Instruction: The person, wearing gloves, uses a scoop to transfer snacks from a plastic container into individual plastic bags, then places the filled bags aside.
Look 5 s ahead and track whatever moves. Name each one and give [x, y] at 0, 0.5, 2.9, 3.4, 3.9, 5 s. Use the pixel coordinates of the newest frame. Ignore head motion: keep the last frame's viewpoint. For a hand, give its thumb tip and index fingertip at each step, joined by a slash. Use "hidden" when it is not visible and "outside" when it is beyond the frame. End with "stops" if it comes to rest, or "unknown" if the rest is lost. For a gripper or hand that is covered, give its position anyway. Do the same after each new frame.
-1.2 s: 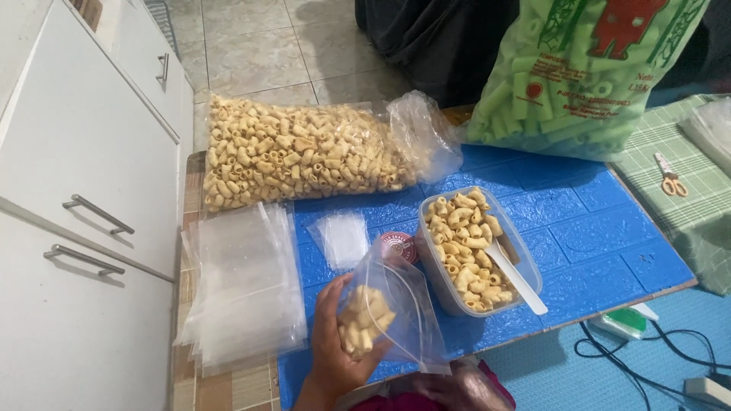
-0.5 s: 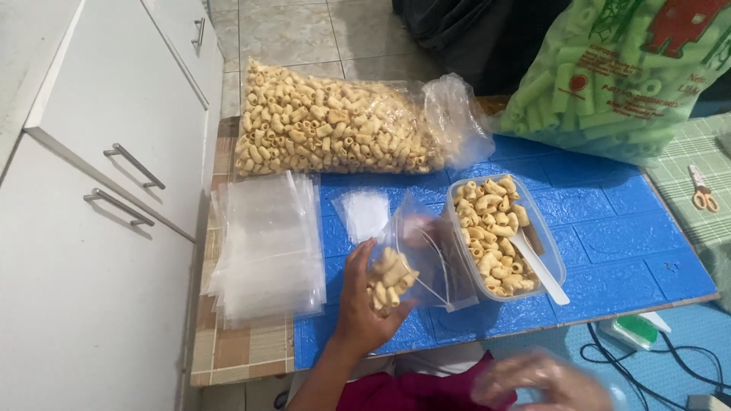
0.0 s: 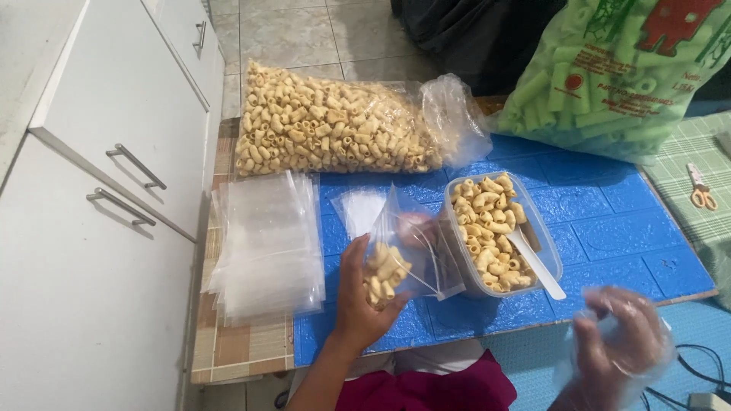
small clear zip bag of macaroni snacks: [401, 263] [407, 255] [416, 254] [416, 254] [416, 254] [431, 261]
right hand: [585, 314]/[595, 302] [514, 298]/[544, 273] [501, 261]/[502, 260] [502, 259]/[501, 262] [484, 266]/[491, 260] [544, 312]/[552, 263]

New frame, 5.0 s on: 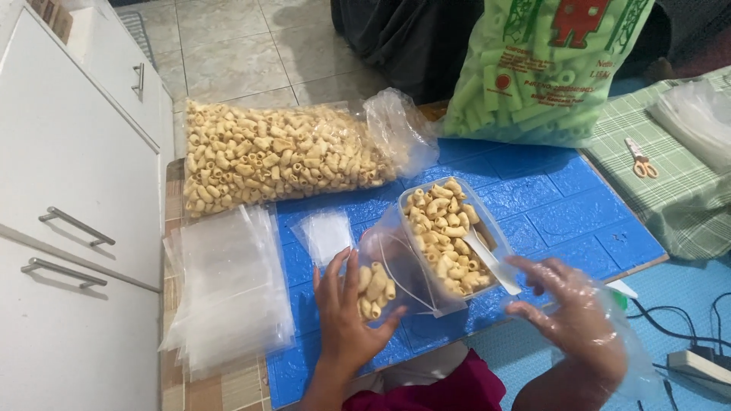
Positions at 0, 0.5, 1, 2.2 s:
white plastic spoon: [490, 259] [491, 245] [510, 245] [546, 237]
right hand: [506, 312]/[507, 261] [500, 274]/[503, 257] [526, 253]/[519, 260] [597, 268]/[596, 268]

